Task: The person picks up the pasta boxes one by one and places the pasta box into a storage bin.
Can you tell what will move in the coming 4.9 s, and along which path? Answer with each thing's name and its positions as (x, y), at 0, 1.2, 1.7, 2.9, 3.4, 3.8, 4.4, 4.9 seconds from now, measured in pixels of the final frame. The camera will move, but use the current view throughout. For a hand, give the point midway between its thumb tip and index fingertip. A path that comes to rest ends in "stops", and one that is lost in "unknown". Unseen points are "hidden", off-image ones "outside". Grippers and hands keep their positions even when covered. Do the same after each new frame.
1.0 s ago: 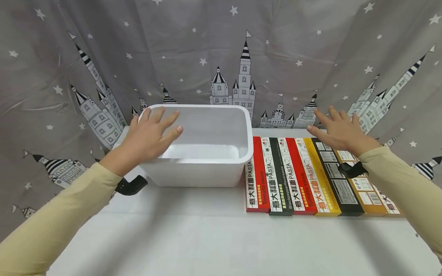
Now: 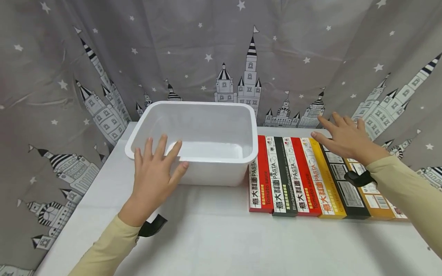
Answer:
orange pasta box: (392, 202) (392, 202) (392, 202) (392, 202) (380, 173) (380, 173) (380, 174) (385, 181)
right hand: (306, 125) (306, 131) (317, 139) (376, 167) (377, 175) (374, 179) (374, 181) (382, 192)

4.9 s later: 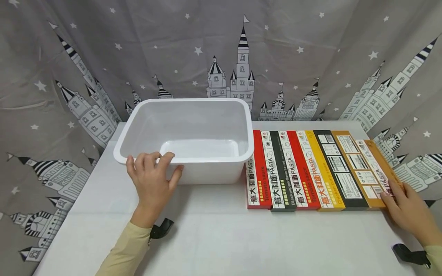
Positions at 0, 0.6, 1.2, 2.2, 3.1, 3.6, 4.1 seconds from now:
orange pasta box: (383, 175) (397, 192) (398, 195) (396, 165) (310, 108) (259, 98) (218, 111)
right hand: (378, 183) (392, 212) (396, 217) (401, 177) (321, 125) (273, 113) (235, 118)

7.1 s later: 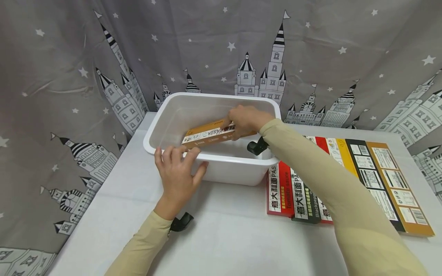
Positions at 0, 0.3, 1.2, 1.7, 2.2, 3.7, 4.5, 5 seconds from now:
orange pasta box: (215, 132) (215, 132) (216, 133) (216, 132) (219, 135) (225, 144) stops
right hand: (218, 135) (219, 135) (220, 134) (221, 134) (227, 133) (229, 118) (301, 122) (364, 151)

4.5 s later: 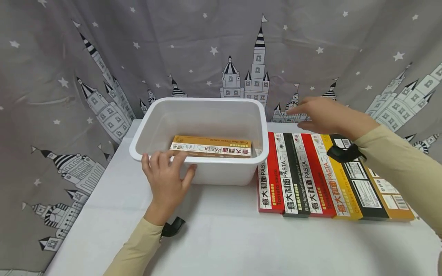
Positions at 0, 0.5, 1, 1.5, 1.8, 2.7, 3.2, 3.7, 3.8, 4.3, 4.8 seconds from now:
orange pasta box: (382, 180) (382, 180) (382, 180) (382, 180) (380, 174) (382, 172) stops
right hand: (283, 122) (345, 147) (372, 173) (372, 181) (370, 181) (377, 182) (378, 187) (381, 187) stops

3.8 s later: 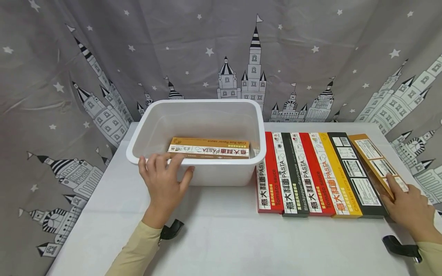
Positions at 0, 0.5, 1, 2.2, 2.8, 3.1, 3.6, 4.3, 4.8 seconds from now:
orange pasta box: (383, 170) (382, 170) (383, 169) (347, 116) (281, 99) (246, 104) (207, 118) (191, 137) (192, 142)
right hand: (380, 185) (378, 183) (379, 181) (353, 132) (291, 117) (259, 116) (218, 127) (191, 142) (189, 148)

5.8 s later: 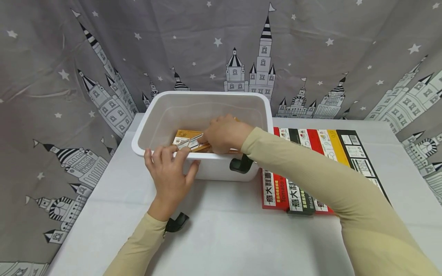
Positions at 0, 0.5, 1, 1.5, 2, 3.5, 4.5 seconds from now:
orange pasta box: (202, 142) (202, 145) (206, 146) (206, 148) (211, 151) stops
right hand: (194, 147) (198, 148) (204, 148) (206, 149) (206, 148) (285, 127) (360, 158)

